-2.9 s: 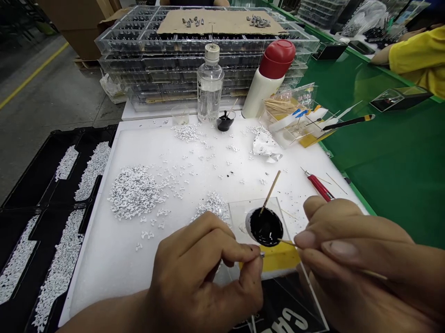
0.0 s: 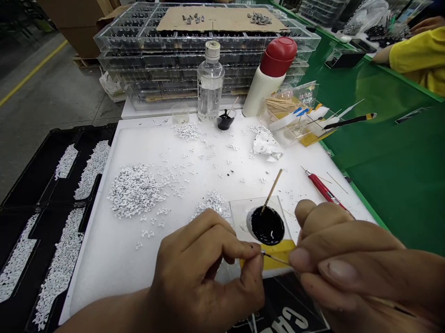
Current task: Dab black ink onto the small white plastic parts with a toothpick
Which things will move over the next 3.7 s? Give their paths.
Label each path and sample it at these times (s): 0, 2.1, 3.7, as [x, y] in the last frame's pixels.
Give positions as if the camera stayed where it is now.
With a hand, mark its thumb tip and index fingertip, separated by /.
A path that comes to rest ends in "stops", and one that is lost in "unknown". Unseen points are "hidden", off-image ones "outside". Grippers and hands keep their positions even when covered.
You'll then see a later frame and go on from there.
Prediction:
small white plastic part: [263, 253] [263, 263] hidden
left hand: [242, 244]/[250, 262] [245, 262]/[246, 282] unknown

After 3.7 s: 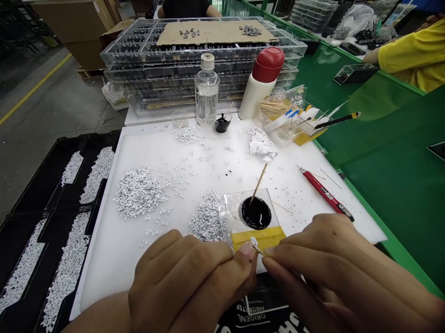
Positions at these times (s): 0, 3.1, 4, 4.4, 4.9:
ink-tipped wooden toothpick: hidden [329, 145] [297, 139] [290, 138] [291, 137]

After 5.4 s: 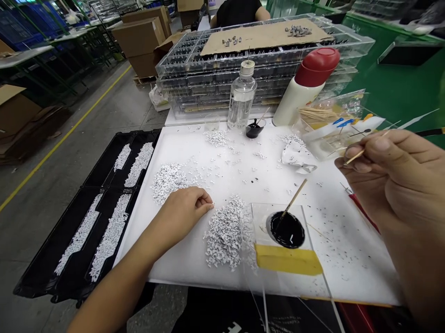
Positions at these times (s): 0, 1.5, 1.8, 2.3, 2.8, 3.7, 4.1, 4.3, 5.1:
ink-tipped wooden toothpick: [357, 155] [314, 244] [310, 243] [309, 259] [305, 256] [304, 257] [305, 258] [304, 256] [300, 254]
left hand: [211, 204]/[211, 208] [263, 241]/[275, 253] [264, 243]/[274, 253] [268, 243]/[279, 252] [266, 243]/[275, 253] [267, 244]/[276, 251] stops
right hand: [358, 139]/[364, 147] [309, 245]/[321, 246] [308, 250]/[322, 249] [309, 269]/[330, 258] [306, 266]/[325, 263] [309, 282]/[311, 266] [310, 283]/[318, 269] [306, 285]/[319, 276] [282, 285]/[346, 269]

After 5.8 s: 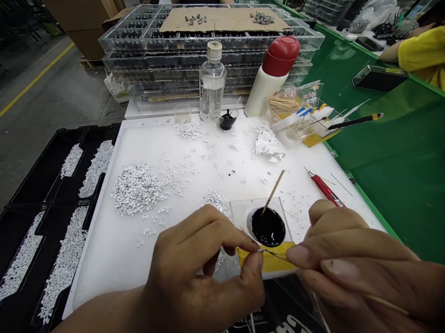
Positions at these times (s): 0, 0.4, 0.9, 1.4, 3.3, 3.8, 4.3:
ink-tipped wooden toothpick: [282, 257] [281, 257] [281, 257] [291, 240] [282, 260] stops
right hand: [275, 294]/[294, 269] [282, 291]/[290, 267] [284, 291]/[289, 268] [284, 248]/[300, 241] [284, 291]/[310, 271] [292, 292]/[304, 278] [298, 274]/[296, 270]

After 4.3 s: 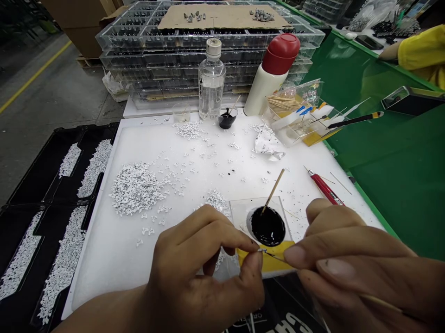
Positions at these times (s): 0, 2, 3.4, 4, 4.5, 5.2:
ink-tipped wooden toothpick: [281, 259] [288, 245] [280, 257] [281, 258] [283, 259] [286, 261]
right hand: [298, 273]/[297, 269] [291, 265]/[307, 252] [287, 291]/[305, 274] [285, 283]/[290, 269] [303, 282]/[298, 274] [273, 292]/[324, 279]

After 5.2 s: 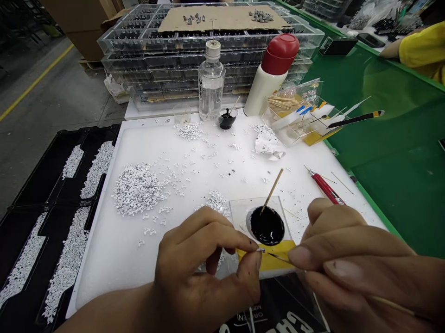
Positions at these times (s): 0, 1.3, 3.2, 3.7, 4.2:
ink-tipped wooden toothpick: [284, 260] [278, 257] [270, 256] [279, 265] [290, 275]
right hand: [272, 290]/[320, 278] [296, 281]/[334, 276] [280, 283]/[264, 256] unknown

